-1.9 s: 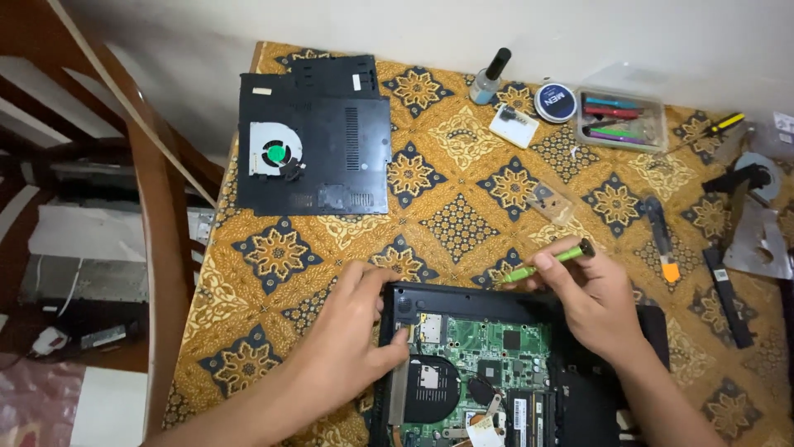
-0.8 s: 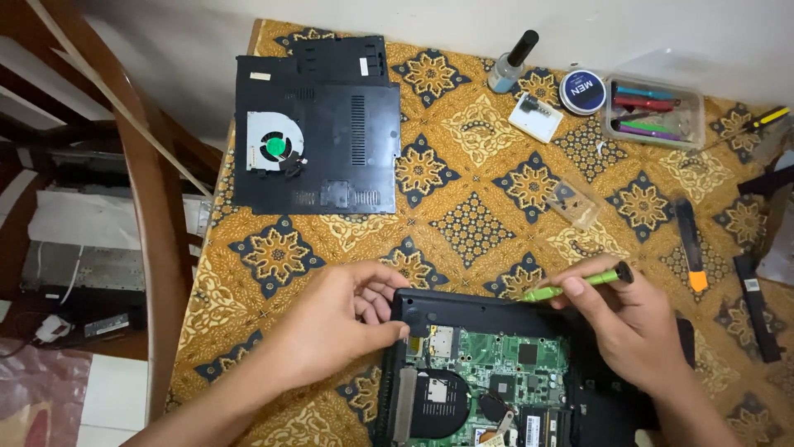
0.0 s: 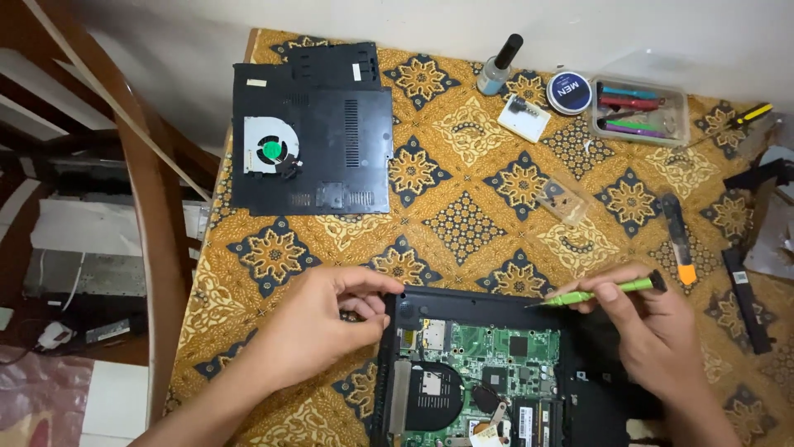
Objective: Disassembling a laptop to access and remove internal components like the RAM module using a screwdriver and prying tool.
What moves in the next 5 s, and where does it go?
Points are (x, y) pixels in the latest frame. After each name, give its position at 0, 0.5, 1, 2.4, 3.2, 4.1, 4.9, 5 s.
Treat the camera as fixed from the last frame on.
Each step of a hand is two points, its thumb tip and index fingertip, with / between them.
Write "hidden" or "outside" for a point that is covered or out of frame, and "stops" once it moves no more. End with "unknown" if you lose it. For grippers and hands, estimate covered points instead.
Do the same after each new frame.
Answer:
green precision screwdriver: (598, 292) (622, 288) (615, 285) (719, 316) (768, 331) (735, 334) stops
left hand: (387, 326)/(405, 292) (379, 310)/(374, 283) (383, 287)/(370, 277) (410, 303)/(383, 290) (548, 339)/(544, 296) (577, 326)/(551, 303) (582, 331)/(552, 302) (581, 332)/(551, 301)
right hand: (599, 289)/(584, 289) (621, 281)/(603, 287) (616, 278)/(597, 282) (735, 308)/(715, 315) (762, 321)/(751, 319) (688, 322)/(778, 327) (710, 330)/(764, 305) (713, 329)/(773, 304)

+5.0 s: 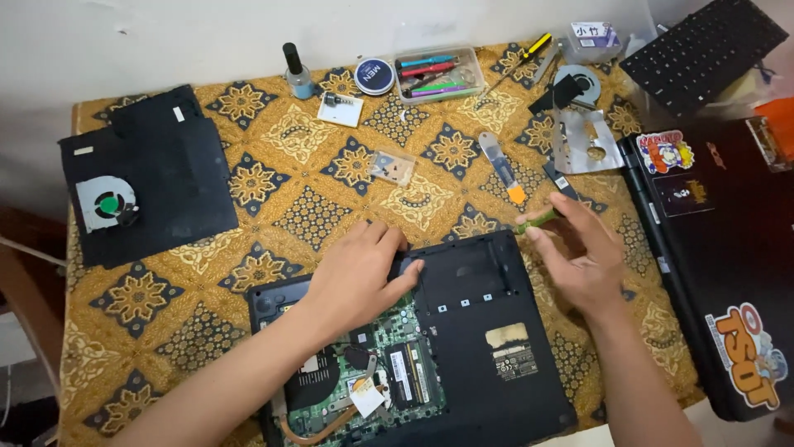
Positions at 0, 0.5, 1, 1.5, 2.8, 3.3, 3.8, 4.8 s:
green precision screwdriver: (538, 221) (532, 223) (539, 222) (540, 219) (536, 221) (542, 220) (546, 217) (555, 217)
right hand: (527, 229)/(549, 191) (511, 239)/(547, 193) (522, 232)/(558, 188) (531, 230)/(558, 191) (530, 235)/(554, 197) (528, 232)/(564, 192) (539, 225)/(579, 184) (546, 225)/(588, 186)

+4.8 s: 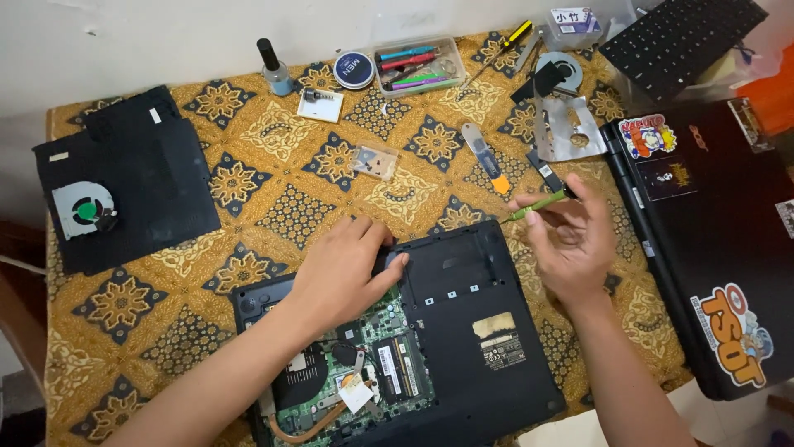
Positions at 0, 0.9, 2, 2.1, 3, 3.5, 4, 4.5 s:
green precision screwdriver: (537, 205) (530, 207) (525, 206) (527, 205) (529, 207) (527, 208) (534, 207) (499, 221)
left hand: (404, 261)/(385, 249) (405, 259)/(385, 247) (406, 260)/(386, 246) (406, 259)/(386, 247) (406, 258)/(386, 248) (405, 259)/(385, 247) (405, 260)/(385, 247) (429, 273)/(421, 232)
right hand: (530, 213)/(569, 172) (522, 218)/(559, 174) (516, 219)/(547, 171) (520, 219)/(551, 171) (522, 220)/(555, 176) (517, 220)/(549, 179) (523, 218)/(563, 176) (486, 235)/(541, 178)

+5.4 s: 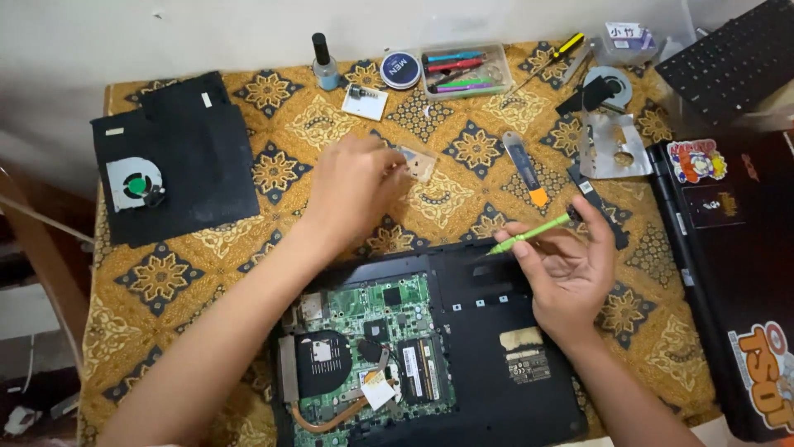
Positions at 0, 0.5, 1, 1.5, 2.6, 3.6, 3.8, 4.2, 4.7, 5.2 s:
green precision screwdriver: (533, 232) (536, 229) (580, 231) (573, 289) (516, 326) outside stops
left hand: (403, 172)/(400, 169) (380, 156)/(383, 150) (303, 300)/(297, 267) (285, 299)/(269, 270) (384, 361)/(381, 349) (387, 342)/(398, 349) (385, 341)/(399, 345) (396, 356)/(381, 349) (388, 350)/(391, 349) (394, 356)/(381, 348)
right hand: (517, 245)/(582, 191) (526, 240)/(585, 186) (576, 226)/(568, 218) (541, 282)/(539, 269) (482, 337)/(515, 346) outside/(403, 408) outside/(408, 411) outside/(414, 415) outside/(414, 417) outside/(406, 413)

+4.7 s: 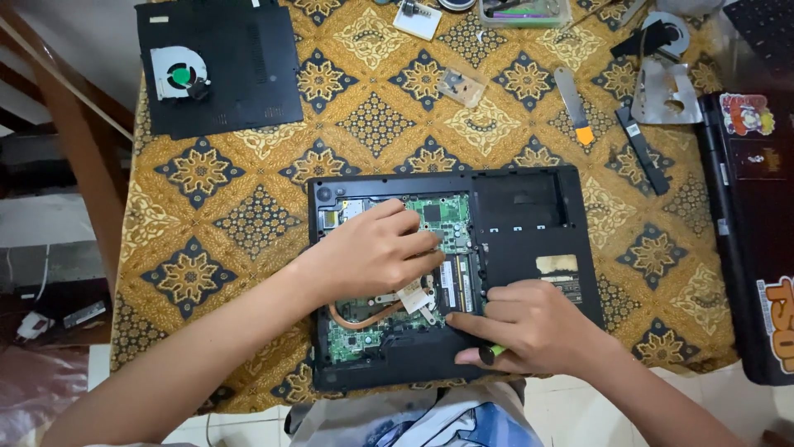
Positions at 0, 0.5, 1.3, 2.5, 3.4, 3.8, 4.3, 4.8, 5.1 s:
green precision screwdriver: (494, 353) (492, 352) (507, 345) (505, 348) (514, 350) (509, 337) (497, 321) (494, 313) (495, 306)
left hand: (433, 255)/(436, 255) (439, 261)/(425, 254) (449, 321)/(433, 255) (444, 320)/(421, 260) (445, 316)/(417, 271) (445, 313)/(419, 278) (437, 322)/(422, 266) (443, 317)/(414, 282) (442, 317)/(417, 258)
right hand: (456, 357)/(453, 320) (456, 355)/(446, 316) (470, 327)/(459, 311) (478, 325)/(457, 310) (485, 328)/(464, 318) (499, 315)/(475, 304) (470, 313)/(467, 286) (466, 318)/(469, 299) (466, 318)/(465, 290)

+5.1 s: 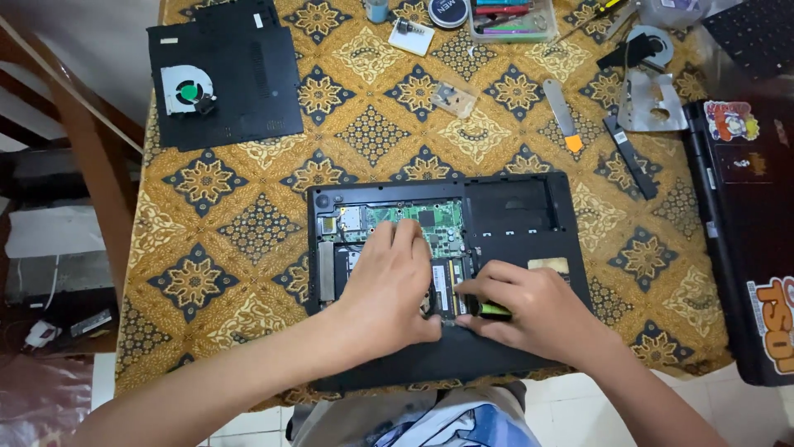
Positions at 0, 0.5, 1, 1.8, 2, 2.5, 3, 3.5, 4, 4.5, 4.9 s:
green precision screwdriver: (489, 308) (496, 301) (500, 248) (559, 216) (590, 218) (608, 242) (599, 248) (600, 252) (561, 235) (588, 294) hidden
black RAM module: (443, 288) (447, 292) (452, 294) (465, 237) (477, 230) (478, 244) (476, 255) (476, 255) (448, 239) (476, 231) (467, 234)
left hand: (438, 320)/(413, 263) (428, 316)/(430, 260) (439, 300)/(442, 251) (439, 268)/(435, 220) (432, 250)/(424, 213) (437, 291)/(428, 208) (444, 275)/(439, 218) (446, 270)/(441, 211) (453, 255)/(444, 199) (405, 205)/(421, 192) (452, 251)/(462, 198)
right hand: (461, 321)/(459, 293) (470, 313)/(461, 261) (468, 276)/(463, 272) (494, 232)/(493, 213) (509, 234)/(508, 189) (518, 271)/(535, 216) (517, 281)/(531, 225) (518, 287)/(536, 227) (479, 254)/(491, 222) (532, 246)/(520, 236) (514, 244)/(502, 234)

